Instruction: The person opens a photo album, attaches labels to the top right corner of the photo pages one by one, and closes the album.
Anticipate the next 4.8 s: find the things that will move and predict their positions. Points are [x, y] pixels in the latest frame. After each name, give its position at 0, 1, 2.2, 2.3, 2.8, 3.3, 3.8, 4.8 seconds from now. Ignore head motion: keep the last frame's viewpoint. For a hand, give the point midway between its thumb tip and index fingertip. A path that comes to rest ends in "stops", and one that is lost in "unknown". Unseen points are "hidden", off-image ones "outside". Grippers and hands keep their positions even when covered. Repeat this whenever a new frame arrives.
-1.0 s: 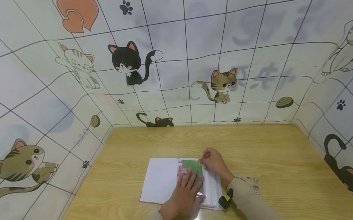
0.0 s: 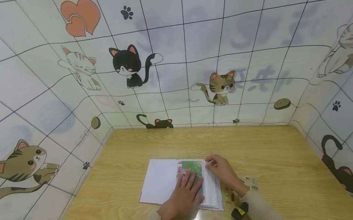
left hand: [205, 187] [207, 193] [203, 187] [202, 186] [191, 180] [174, 174] [161, 171] [152, 172]
right hand: [208, 164] [208, 176] stops

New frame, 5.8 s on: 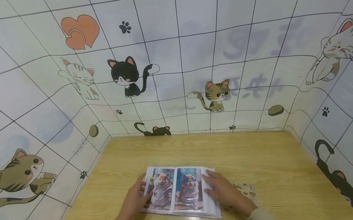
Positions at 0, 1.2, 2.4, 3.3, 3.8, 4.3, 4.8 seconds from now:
clear sticker sheet: [245, 192] [245, 192] [245, 192] [245, 192] [245, 192] [238, 204] [236, 208]
left hand: [151, 184] [180, 182] [228, 206] [234, 213] [235, 214] [235, 216] [231, 199]
right hand: [206, 182] [230, 183] [236, 186] [234, 185] [235, 182] [237, 177] [236, 174]

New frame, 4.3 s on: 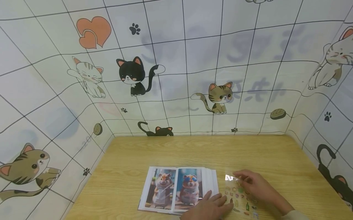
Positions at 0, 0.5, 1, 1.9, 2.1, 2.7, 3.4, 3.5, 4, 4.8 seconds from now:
clear sticker sheet: [240, 197] [240, 197] [240, 196] [238, 194] [238, 193] [236, 198] stops
left hand: [236, 217] [232, 200] [227, 179] [227, 173] [227, 173] stops

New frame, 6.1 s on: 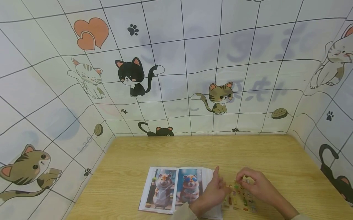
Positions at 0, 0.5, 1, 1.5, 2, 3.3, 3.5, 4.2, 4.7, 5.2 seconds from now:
small orange sticker: [236, 184] [235, 184] [234, 182] [229, 177] [222, 175] [192, 169] [188, 169] [174, 169] stops
left hand: [228, 178] [228, 177] [225, 175] [214, 175] [199, 182] [185, 197] stops
right hand: [240, 183] [239, 182] [236, 179] [232, 175] [226, 174] [195, 168] [190, 167] [177, 167] stops

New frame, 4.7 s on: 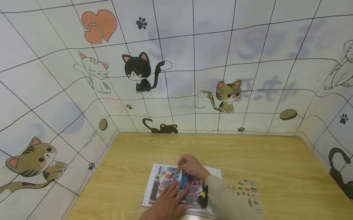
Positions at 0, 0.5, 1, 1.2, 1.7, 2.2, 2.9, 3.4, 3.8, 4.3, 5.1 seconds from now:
right hand: [180, 167] [181, 168] [181, 170] [181, 170] [181, 169] [181, 167] [182, 166] [182, 165] [183, 162] [188, 158] [207, 163]

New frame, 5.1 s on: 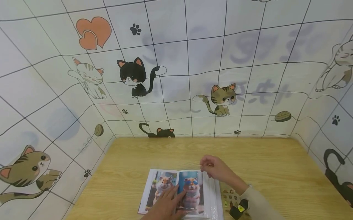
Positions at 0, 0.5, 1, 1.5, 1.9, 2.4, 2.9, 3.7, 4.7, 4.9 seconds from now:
left hand: [189, 201] [196, 201] [212, 204] [226, 211] [235, 217] outside unknown
right hand: [203, 167] [214, 168] [229, 169] [240, 176] [243, 181] [243, 184] [244, 185] [243, 184] [245, 179] [245, 179]

